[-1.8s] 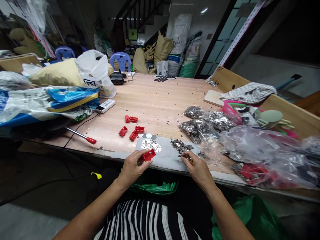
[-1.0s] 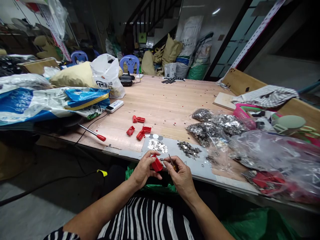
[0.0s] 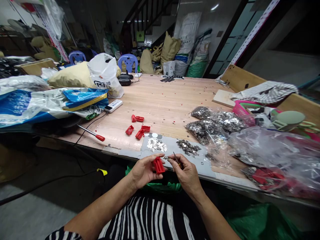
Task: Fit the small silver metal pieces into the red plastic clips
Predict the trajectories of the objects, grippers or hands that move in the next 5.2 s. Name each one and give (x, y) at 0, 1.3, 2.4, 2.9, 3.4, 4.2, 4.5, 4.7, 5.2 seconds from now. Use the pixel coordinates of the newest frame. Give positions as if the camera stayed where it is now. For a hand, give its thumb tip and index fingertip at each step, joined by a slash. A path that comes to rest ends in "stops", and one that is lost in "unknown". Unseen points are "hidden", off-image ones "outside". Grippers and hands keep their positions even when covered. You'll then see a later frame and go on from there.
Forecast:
red plastic clip: (159, 165) (157, 170) (158, 169) (158, 168) (158, 166) (159, 170) (159, 169) (159, 169) (161, 176)
small yellow-handled screwdriver: (178, 161) (167, 164) (171, 163) (171, 162) (172, 161) (170, 162) (171, 163) (173, 159) (170, 164)
left hand: (156, 156)/(163, 155) (157, 156)/(161, 164) (159, 156)/(160, 163) (158, 156)/(161, 162) (157, 154)/(159, 161) (158, 157)/(160, 164) (158, 157)/(160, 163) (159, 156)/(161, 162) (164, 162)/(165, 166)
right hand: (170, 159)/(168, 159) (163, 164)/(160, 167) (165, 165)/(165, 167) (165, 164)/(167, 167) (166, 161)/(168, 165) (165, 164)/(167, 168) (164, 164)/(168, 168) (166, 161)/(169, 165) (163, 168)/(170, 170)

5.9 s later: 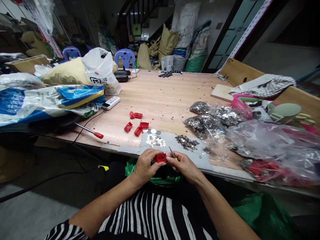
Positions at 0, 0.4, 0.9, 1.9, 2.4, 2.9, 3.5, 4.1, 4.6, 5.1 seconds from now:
red plastic clip: (160, 158) (160, 160) (161, 164) (145, 152) (148, 150) (151, 149) (154, 151) (155, 153) (153, 151) (153, 151)
small yellow-handled screwdriver: (174, 155) (171, 157) (172, 161) hidden hidden hidden hidden hidden (166, 153) (161, 156)
small silver metal piece: hidden hidden hidden hidden (162, 143) (157, 150) (158, 156) hidden hidden hidden
left hand: (165, 163)/(165, 154) (165, 164)/(165, 156) (165, 169)/(165, 161) (148, 155)/(143, 148) (151, 153)/(147, 145) (153, 150)/(152, 141) (155, 152)/(154, 142) (156, 153)/(156, 144) (157, 156)/(157, 147) (157, 157)/(158, 148)
right hand: (166, 156)/(168, 160) (163, 160)/(168, 161) (166, 164)/(166, 160) (163, 144)/(163, 145) (165, 143)/(163, 143) (157, 150)/(158, 152) (160, 157)/(159, 158) (161, 159)/(161, 157) (165, 156)/(161, 151) (163, 157)/(160, 156)

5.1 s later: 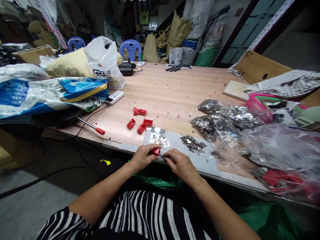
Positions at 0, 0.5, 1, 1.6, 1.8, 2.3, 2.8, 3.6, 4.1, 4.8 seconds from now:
red plastic clip: (156, 151) (156, 151) (156, 155) (159, 160) (159, 167) hidden hidden hidden hidden hidden
red plastic clip: (142, 128) (142, 128) (142, 128) (142, 128) (142, 128) (142, 128) (143, 128) (149, 140) (157, 152) (158, 158)
small yellow-handled screwdriver: (164, 157) (162, 155) hidden hidden hidden hidden (207, 156) (203, 156) (182, 154) (173, 156)
small silver metal piece: hidden hidden hidden hidden hidden hidden hidden (191, 156) (170, 153) (164, 154)
left hand: (160, 157)/(162, 148) (159, 156)/(161, 149) (154, 149)/(152, 152) (156, 152)/(157, 155) (159, 162)/(156, 165) (160, 175)/(163, 170) (145, 133)/(143, 124) (151, 144)/(150, 135) (157, 154)/(159, 149) (159, 159)/(163, 155)
right hand: (166, 158)/(163, 157) (164, 157)/(162, 157) (165, 160)/(159, 148) (166, 158)/(159, 156) (172, 158)/(166, 157) (201, 154)/(201, 155) (199, 153)/(200, 158) (195, 154)/(194, 155) (174, 153)/(173, 153) (167, 155)/(165, 157)

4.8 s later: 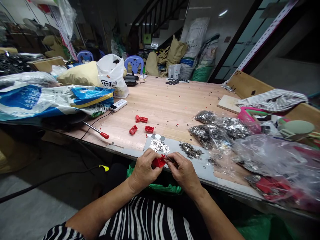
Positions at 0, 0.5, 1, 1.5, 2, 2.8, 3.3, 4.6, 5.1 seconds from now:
red plastic clip: (159, 162) (158, 161) (158, 160) (159, 160) (159, 161) (161, 166) (164, 173) (157, 160) (155, 158)
small yellow-handled screwdriver: (172, 161) (175, 161) (172, 159) (172, 159) (175, 159) (173, 161) (175, 168) hidden hidden
left hand: (160, 163)/(163, 159) (159, 162)/(162, 158) (157, 162)/(161, 156) (156, 162)/(162, 157) (158, 163)/(161, 158) (164, 169)/(165, 165) (166, 180)/(163, 170) (161, 165)/(159, 159) (159, 163)/(157, 157)
right hand: (167, 159)/(165, 161) (166, 158)/(166, 161) (166, 157)/(166, 160) (168, 158)/(168, 160) (168, 158)/(169, 161) (165, 163)/(168, 159) (169, 174)/(168, 169) (173, 152)/(170, 151) (168, 148)/(168, 148)

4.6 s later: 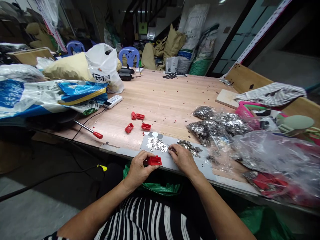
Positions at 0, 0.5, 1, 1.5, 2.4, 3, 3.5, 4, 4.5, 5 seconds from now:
small yellow-handled screwdriver: hidden hidden hidden hidden (177, 147) hidden hidden (167, 160) (162, 161) (162, 160)
small silver metal piece: hidden hidden hidden (171, 148) (171, 151) (163, 158) hidden hidden hidden hidden
left hand: (159, 165)/(156, 158) (157, 163)/(154, 157) (158, 162)/(155, 156) (159, 163)/(156, 156) (160, 160)/(155, 154) (158, 157)/(159, 144) (160, 160)/(161, 147) (158, 162)/(159, 153) (158, 161)/(163, 151) (158, 162)/(160, 154)
right hand: (171, 150)/(168, 149) (166, 146)/(166, 146) (169, 146)/(167, 144) (174, 148)/(171, 148) (174, 149)/(173, 150) (164, 158)/(164, 161) (164, 164)/(160, 162) (167, 162)/(162, 158) (165, 162)/(161, 162) (163, 162)/(159, 160)

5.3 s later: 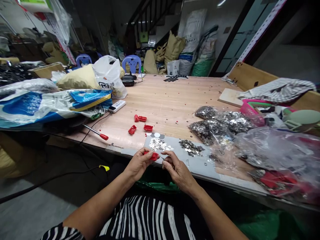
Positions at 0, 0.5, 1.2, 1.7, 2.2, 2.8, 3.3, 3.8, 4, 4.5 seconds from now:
red plastic clip: (153, 156) (155, 159) (156, 161) (159, 174) hidden hidden hidden hidden hidden hidden
red plastic clip: (132, 130) (132, 130) (132, 130) (132, 130) (132, 130) (133, 129) (148, 153) (155, 161) (155, 161) (158, 160)
small silver metal piece: hidden hidden hidden hidden hidden hidden hidden hidden (200, 157) (180, 157)
left hand: (154, 153)/(152, 154) (154, 153)/(155, 154) (154, 155)/(155, 155) (160, 176)/(159, 174) (143, 143)/(143, 140) (135, 131)/(134, 127) (147, 153)/(148, 145) (156, 162)/(157, 151) (158, 164)/(158, 152) (162, 167)/(159, 155)
right hand: (165, 161)/(160, 153) (162, 160)/(157, 154) (163, 163)/(157, 155) (171, 157)/(167, 156) (175, 148)/(173, 147) (171, 145)/(170, 146) (179, 149)/(176, 147) (204, 157)/(202, 156) (205, 157)/(203, 157) (183, 159)/(182, 159)

